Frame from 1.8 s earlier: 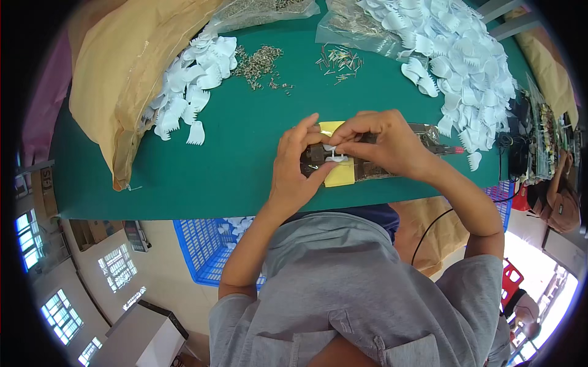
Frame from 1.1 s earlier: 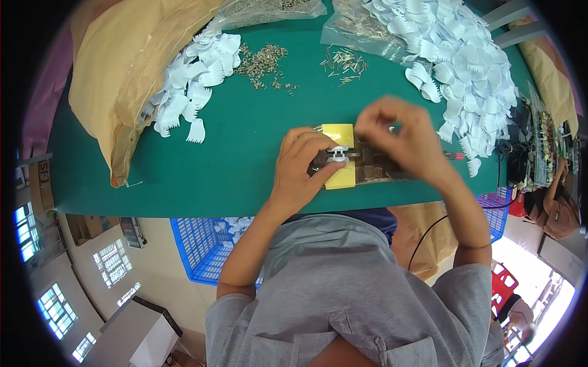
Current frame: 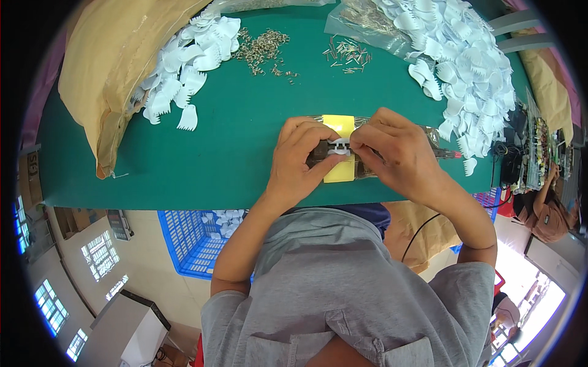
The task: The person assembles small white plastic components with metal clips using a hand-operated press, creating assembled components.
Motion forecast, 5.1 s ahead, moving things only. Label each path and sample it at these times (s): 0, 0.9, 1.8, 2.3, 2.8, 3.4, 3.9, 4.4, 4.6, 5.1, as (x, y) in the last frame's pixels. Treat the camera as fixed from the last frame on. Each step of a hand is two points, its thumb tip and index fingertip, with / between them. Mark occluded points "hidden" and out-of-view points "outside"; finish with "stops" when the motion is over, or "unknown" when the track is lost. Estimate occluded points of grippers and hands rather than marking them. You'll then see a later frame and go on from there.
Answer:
white plastic claw clip: (340, 147) (345, 146) (337, 148) (338, 147) (340, 148) (330, 147) (205, 224) hidden hidden hidden
white toothed clip half: (187, 118) (187, 118) (187, 118) (187, 118) (187, 118) (187, 118) (187, 118) (207, 129) (217, 135) (270, 146)
white toothed clip half: hidden hidden hidden hidden hidden hidden hidden hidden (430, 90) (410, 92)
left hand: (338, 160)/(333, 139) (343, 158)/(336, 140) (341, 159)/(334, 140) (347, 159)/(340, 141) (342, 154)/(337, 144) (335, 154)/(332, 142) (210, 239)/(196, 225) (176, 121)/(171, 119) (207, 135)/(206, 123) (327, 195)/(350, 175)
right hand: (357, 153)/(358, 145) (305, 79)/(307, 74) (348, 151)/(347, 145) (347, 143)/(352, 134) (459, 148)/(454, 144) (470, 122)/(451, 146) (502, 128)/(492, 144) (462, 123)/(457, 125) (437, 101)/(436, 83) (427, 105)/(424, 95)

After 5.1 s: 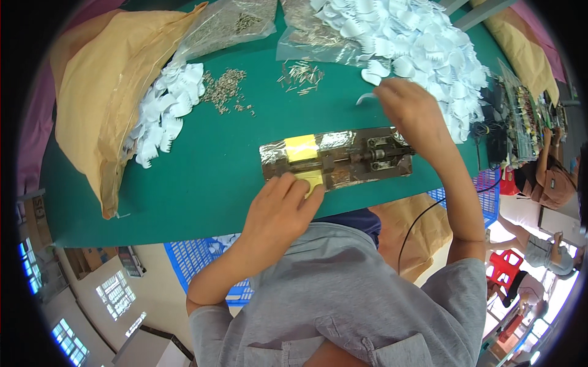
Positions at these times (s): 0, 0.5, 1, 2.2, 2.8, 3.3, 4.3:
white toothed clip half: (242, 175) (291, 178) (284, 188) (304, 175) (302, 173) (304, 176) (302, 169)
white toothed clip half: (366, 97) (317, 146) (316, 149) (301, 163) (302, 160) (308, 137) (261, 122)
left hand: (300, 211)/(318, 189) (291, 178)/(287, 165) (275, 192)/(275, 184) (299, 179)/(285, 127) (303, 180)/(296, 135) (310, 179)/(301, 143) (301, 175)/(297, 164)
right hand: (386, 105)/(380, 96) (327, 147)/(319, 142) (324, 149)/(316, 146) (321, 178)/(315, 162) (318, 178)/(314, 170) (319, 178)/(314, 167) (379, 94)/(379, 87)

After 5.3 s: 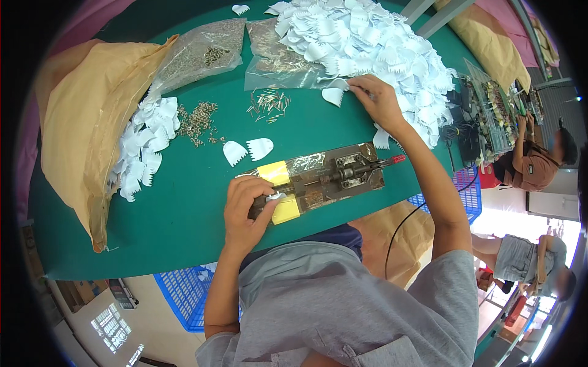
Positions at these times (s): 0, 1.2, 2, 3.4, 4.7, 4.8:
white toothed clip half: (341, 84) (274, 187) hidden (278, 184) stops
left hand: (276, 201)/(270, 192) (279, 198)/(258, 164) unknown
right hand: (353, 90)/(348, 84) (282, 182)/(279, 177) (295, 111)/(295, 107) (295, 191)/(285, 180) (285, 182)/(286, 177) (284, 185)/(285, 178)

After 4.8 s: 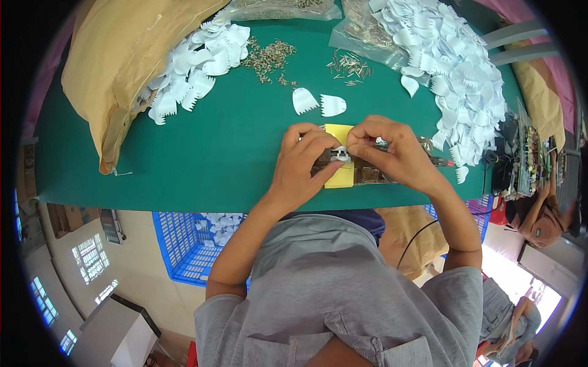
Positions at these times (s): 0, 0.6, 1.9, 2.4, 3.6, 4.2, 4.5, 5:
right hand: (352, 151)/(353, 145) (353, 156)/(352, 150) (359, 168)/(357, 146) (354, 171)/(341, 156) (380, 101)/(376, 96) (378, 111)/(380, 106) (365, 139)/(363, 132) (353, 153)/(353, 145)

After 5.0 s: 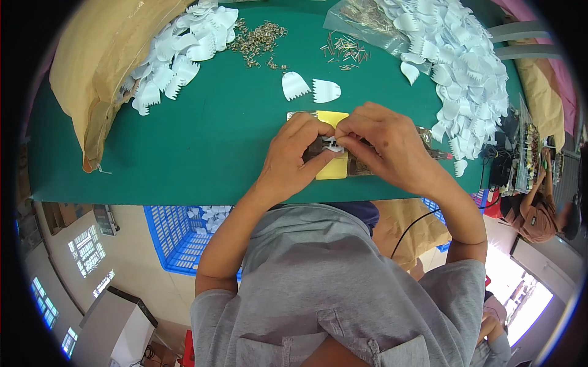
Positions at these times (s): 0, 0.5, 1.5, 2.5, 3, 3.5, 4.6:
white toothed clip half: (334, 149) (334, 150) (339, 149) (327, 147) (176, 242) hidden hidden
white toothed clip half: (331, 139) (332, 139) (339, 141) (327, 140) (176, 239) hidden hidden
white toothed clip half: (410, 72) (410, 72) (410, 72) (410, 72) (410, 72) (403, 67) (354, 109)
left hand: (334, 155)/(329, 135) (332, 153)/(330, 137) (336, 154)/(328, 139) (331, 149)/(327, 140) (173, 238)/(168, 240) (333, 109)/(335, 90) (331, 171)/(347, 157)
right hand: (347, 142)/(346, 133) (343, 149)/(349, 142) (415, 114)/(415, 108) (474, 145)/(463, 153) (420, 92)/(419, 88) (400, 76)/(403, 71) (356, 112)/(347, 95)

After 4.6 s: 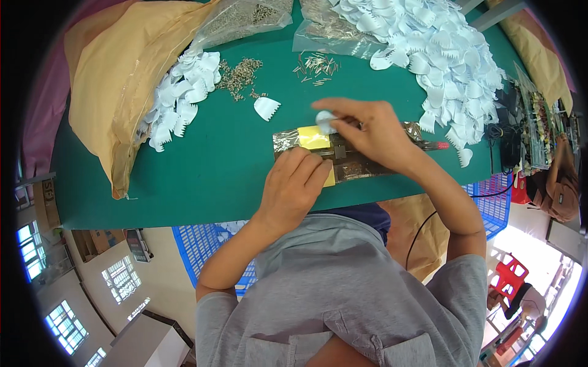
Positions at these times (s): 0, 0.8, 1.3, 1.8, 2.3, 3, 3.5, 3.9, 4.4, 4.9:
white toothed clip half: hidden (302, 164) (296, 164) (316, 161) (317, 165) (319, 161) stops
white toothed clip half: (325, 121) (309, 143) (298, 157) (314, 152) (316, 159) (318, 157) (319, 157) hidden hidden hidden
left hand: (318, 181)/(329, 166) (299, 168)/(296, 142) (296, 169)/(292, 147) (314, 167)/(309, 140) (310, 170)/(317, 154) (311, 165)/(317, 150) (314, 167)/(320, 152) (313, 166)/(318, 150) (319, 168)/(323, 154) (321, 168)/(324, 154)
right hand: (331, 123)/(320, 109) (303, 152)/(305, 151) (308, 170)/(305, 155) (329, 155)/(325, 150) (358, 72)/(354, 67) (339, 104)/(343, 98) (336, 159)/(329, 153) (331, 136)/(330, 130) (276, 93)/(271, 89) (289, 83)/(293, 81)

